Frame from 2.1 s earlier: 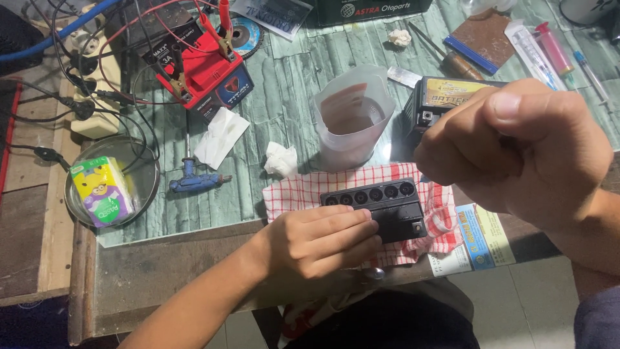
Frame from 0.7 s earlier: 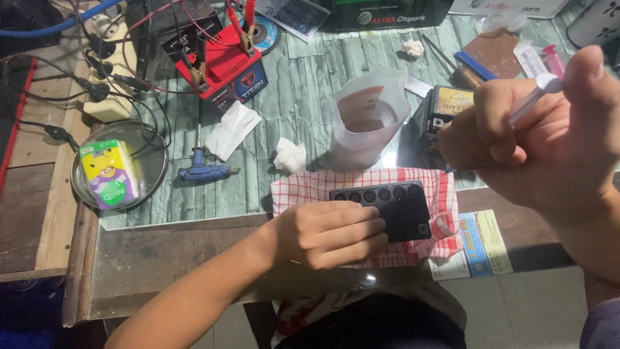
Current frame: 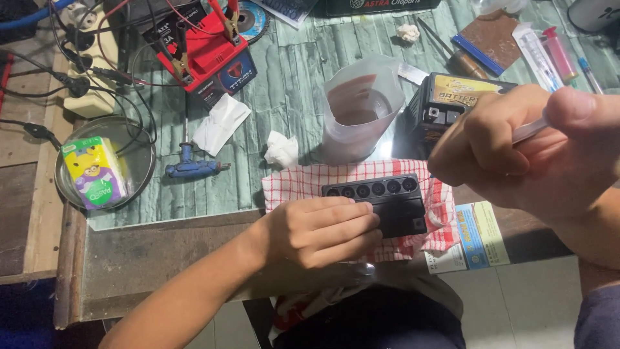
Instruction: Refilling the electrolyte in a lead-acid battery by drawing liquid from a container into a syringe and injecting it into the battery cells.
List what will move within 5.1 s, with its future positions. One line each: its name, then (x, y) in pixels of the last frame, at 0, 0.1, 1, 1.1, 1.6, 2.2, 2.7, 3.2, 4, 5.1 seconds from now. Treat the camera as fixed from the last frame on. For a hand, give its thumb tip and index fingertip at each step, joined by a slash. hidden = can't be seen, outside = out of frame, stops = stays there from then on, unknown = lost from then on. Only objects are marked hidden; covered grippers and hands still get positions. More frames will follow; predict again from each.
clear syringe with blue needle hub: (499, 143) (502, 143) (496, 143) (495, 143) (491, 145) (487, 143) (488, 142) (486, 142) hidden hidden
right hand: (557, 103)/(526, 171) (552, 105)/(529, 170) (536, 110)/(520, 171) (530, 110)/(519, 174) (527, 115)/(514, 173) (517, 113)/(507, 167) (510, 115)/(508, 168) (502, 115)/(507, 165) (508, 121)/(511, 165) (509, 125)/(518, 169)

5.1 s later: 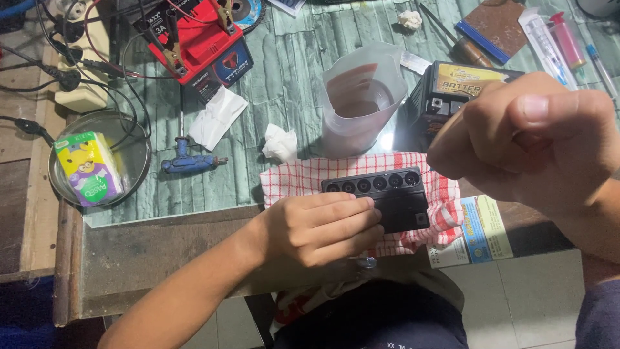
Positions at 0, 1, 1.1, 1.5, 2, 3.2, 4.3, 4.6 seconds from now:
clear syringe with blue needle hub: hidden hidden hidden hidden hidden (575, 130) (473, 200) (468, 202)
left hand: (373, 234)/(377, 232) (374, 235)/(377, 232) (373, 233)/(377, 232) (373, 235)/(378, 233) (371, 236)/(379, 233) (360, 252)/(360, 205) (320, 216)/(328, 189) (326, 218)/(328, 190)
right hand: (520, 116)/(528, 163) (518, 116)/(481, 162) (516, 117)/(481, 162) (506, 115)/(475, 151) (495, 116)/(475, 146) outside/(617, 83) (513, 223)/(481, 189) (502, 230)/(468, 190)

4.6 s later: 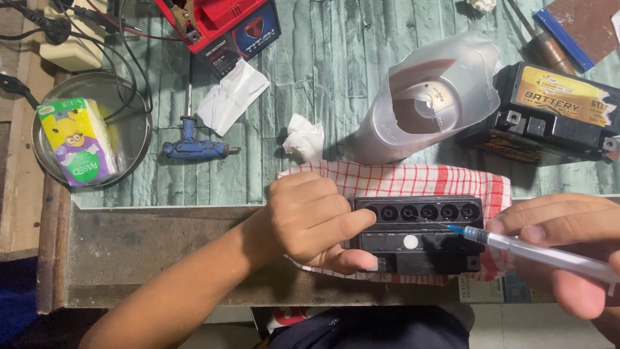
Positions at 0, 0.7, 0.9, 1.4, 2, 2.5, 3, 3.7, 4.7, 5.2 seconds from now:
clear syringe with blue needle hub: (538, 252) (542, 254) (542, 253) (540, 255) (552, 257) (555, 256) outside (526, 25) (503, 40) (507, 37)
left hand: (369, 266)/(367, 217) (375, 259)/(361, 217) (377, 260)/(362, 217) (380, 263)/(380, 216) (379, 260)/(378, 212) (380, 256)/(375, 212) (397, 243)/(378, 226) (503, 71)/(475, 76) (478, 74)/(488, 75) (484, 78)/(486, 78)
right hand: (587, 303)/(537, 235) (586, 302)/(536, 234) (585, 298)/(538, 234) (594, 309)/(540, 236) (603, 312)/(557, 235) outside/(562, 237) outside (504, 30)/outside outside outside

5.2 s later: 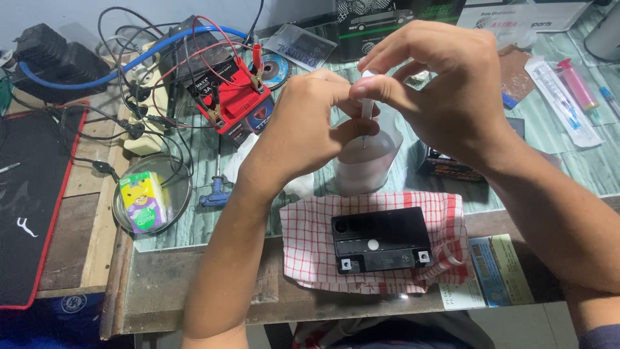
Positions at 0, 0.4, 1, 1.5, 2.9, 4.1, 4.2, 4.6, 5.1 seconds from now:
clear syringe with blue needle hub: (367, 108) (368, 107) (369, 108) (372, 108) (380, 108) (381, 110) stops
left hand: (374, 127)/(373, 128) (378, 130)/(373, 127) (381, 133)/(371, 125) (383, 134)/(369, 131) (387, 138)/(370, 137) (384, 140)/(373, 136) stops
right hand: (345, 81)/(367, 76) (347, 79)/(370, 76) (350, 75)/(373, 72) (355, 72)/(377, 71) (361, 66)/(385, 66) (369, 52)/(392, 61) (371, 51)/(393, 61) (377, 47)/(398, 62) (377, 49)/(397, 61)

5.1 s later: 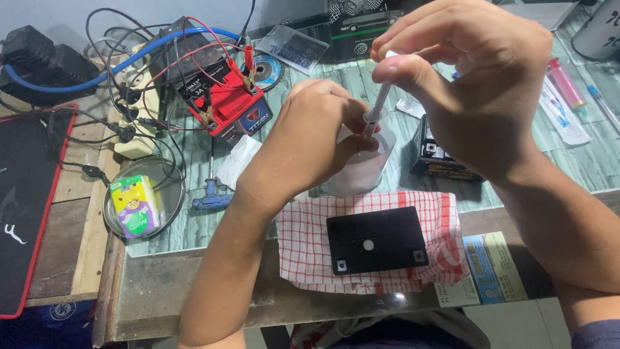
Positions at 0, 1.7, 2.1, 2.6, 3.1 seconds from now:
clear syringe with blue needle hub: (374, 114) (470, 212) (414, 230) (411, 231) (416, 228)
left hand: (376, 144)/(370, 134) (301, 122)/(292, 85) (290, 150)/(275, 101) (240, 141)/(212, 87) (265, 190)/(256, 177)
right hand: (368, 51)/(388, 64) (503, 201)/(526, 196) (430, 229)/(448, 212) (498, 218)/(492, 184) outside

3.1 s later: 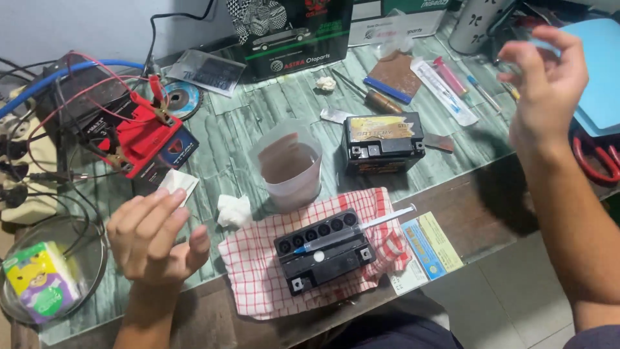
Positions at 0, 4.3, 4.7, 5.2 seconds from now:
panda tumbler with gray lid: (478, 22) (298, 69) (299, 61) (302, 64)
left hand: (198, 228)/(184, 216) (343, 43)/outside (279, 20)/outside (320, 39)/outside
right hand: (521, 44)/(537, 32) (299, 103)/(290, 10) (299, 104)/outside (299, 111)/(296, 9)

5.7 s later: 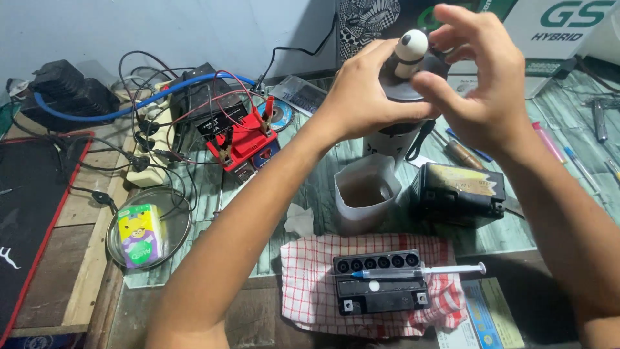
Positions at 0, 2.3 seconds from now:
panda figure straw cap: (410, 53) (583, 63)
right hand: (417, 77)/(432, 17) (560, 91)/(576, 74)

